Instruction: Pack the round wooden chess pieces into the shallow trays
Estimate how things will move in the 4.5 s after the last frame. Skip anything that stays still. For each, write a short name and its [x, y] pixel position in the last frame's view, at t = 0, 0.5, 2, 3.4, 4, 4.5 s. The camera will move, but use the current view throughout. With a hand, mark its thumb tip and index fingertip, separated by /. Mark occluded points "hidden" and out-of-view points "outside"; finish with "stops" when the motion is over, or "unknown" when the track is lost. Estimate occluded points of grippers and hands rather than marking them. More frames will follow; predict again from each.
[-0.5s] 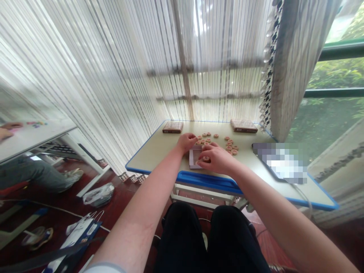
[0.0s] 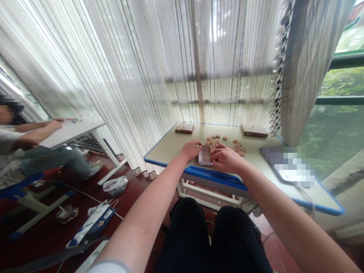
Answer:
round wooden chess piece: hidden hidden [215, 137] [221, 151] [221, 159] [221, 160]
right hand: [214, 162]/[209, 163] [219, 162]/[213, 165] [214, 138]/[212, 137] [217, 154]/[215, 150] [218, 160]/[214, 159] [218, 161]/[214, 161]

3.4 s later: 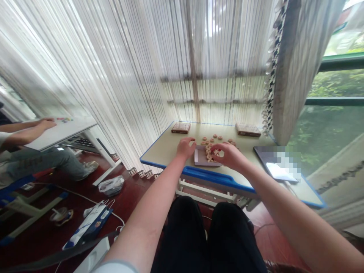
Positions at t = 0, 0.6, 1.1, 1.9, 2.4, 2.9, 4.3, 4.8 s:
round wooden chess piece: [216, 152] [216, 160] [217, 161] hidden hidden hidden hidden hidden
round wooden chess piece: hidden hidden hidden [236, 151] [237, 152] [215, 151] hidden hidden
left hand: [196, 143]/[195, 141] [198, 146]/[197, 143] [198, 146]/[197, 143] [199, 148]/[198, 145] [199, 147]/[201, 146] [201, 149]/[202, 147] [207, 154]/[209, 153] [207, 153]/[209, 153]
right hand: [213, 155]/[211, 151] [213, 161]/[210, 160] [214, 162]/[209, 162] [236, 149]/[235, 147] [238, 147]/[237, 147] [211, 154]/[209, 153] [215, 154]/[210, 155] [215, 154]/[210, 155]

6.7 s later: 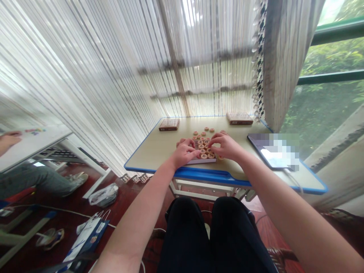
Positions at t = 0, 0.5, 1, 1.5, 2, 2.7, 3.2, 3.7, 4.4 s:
left hand: [200, 151]/[201, 156] [199, 150]/[199, 155] [194, 145]/[195, 148] [194, 145]/[195, 146] [189, 142]/[190, 139] [191, 128]/[193, 125] [194, 132]/[197, 131] [194, 132]/[197, 131] [196, 129]/[198, 128]
right hand: [211, 147]/[208, 148] [213, 147]/[207, 149] [213, 148]/[208, 149] [213, 148]/[208, 149] [224, 140]/[220, 133] [229, 135]/[228, 131] [221, 129]/[220, 126] [230, 132]/[227, 132] [208, 136]/[205, 135]

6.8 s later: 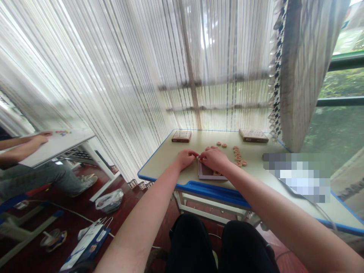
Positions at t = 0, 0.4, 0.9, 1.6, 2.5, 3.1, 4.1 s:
round wooden chess piece with red character: hidden hidden hidden [221, 148] [209, 152] [201, 157] [201, 158]
right hand: [202, 159]/[201, 160] [201, 159]/[201, 159] [205, 153]/[204, 153] [221, 148]/[221, 147] [207, 154]/[208, 151] [200, 159]/[201, 157] [230, 147]/[232, 144]

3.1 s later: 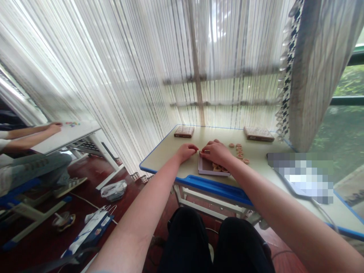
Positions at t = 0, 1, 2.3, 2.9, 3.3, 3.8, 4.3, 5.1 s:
round wooden chess piece with red character: hidden hidden [239, 149] [233, 148] [212, 152] [209, 159] [204, 160] [203, 159]
right hand: [201, 154]/[203, 152] [233, 144]/[235, 141] [238, 146]/[238, 145] [230, 149]/[232, 147] [207, 156]/[210, 154] [207, 164]/[205, 161] [203, 163]/[203, 161] [203, 159]/[203, 158]

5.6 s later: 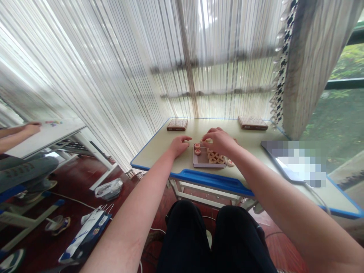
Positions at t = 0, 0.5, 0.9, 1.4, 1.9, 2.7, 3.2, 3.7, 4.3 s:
round wooden chess piece with red character: hidden hidden hidden hidden hidden [217, 135] [200, 146] [198, 149] [197, 151]
right hand: [205, 143]/[203, 141] [219, 137]/[214, 138] [218, 138]/[217, 138] [236, 134]/[231, 132] [210, 136]/[206, 134] [214, 136]/[213, 133] [197, 152]/[196, 148] [196, 152]/[195, 149] [231, 131]/[229, 129]

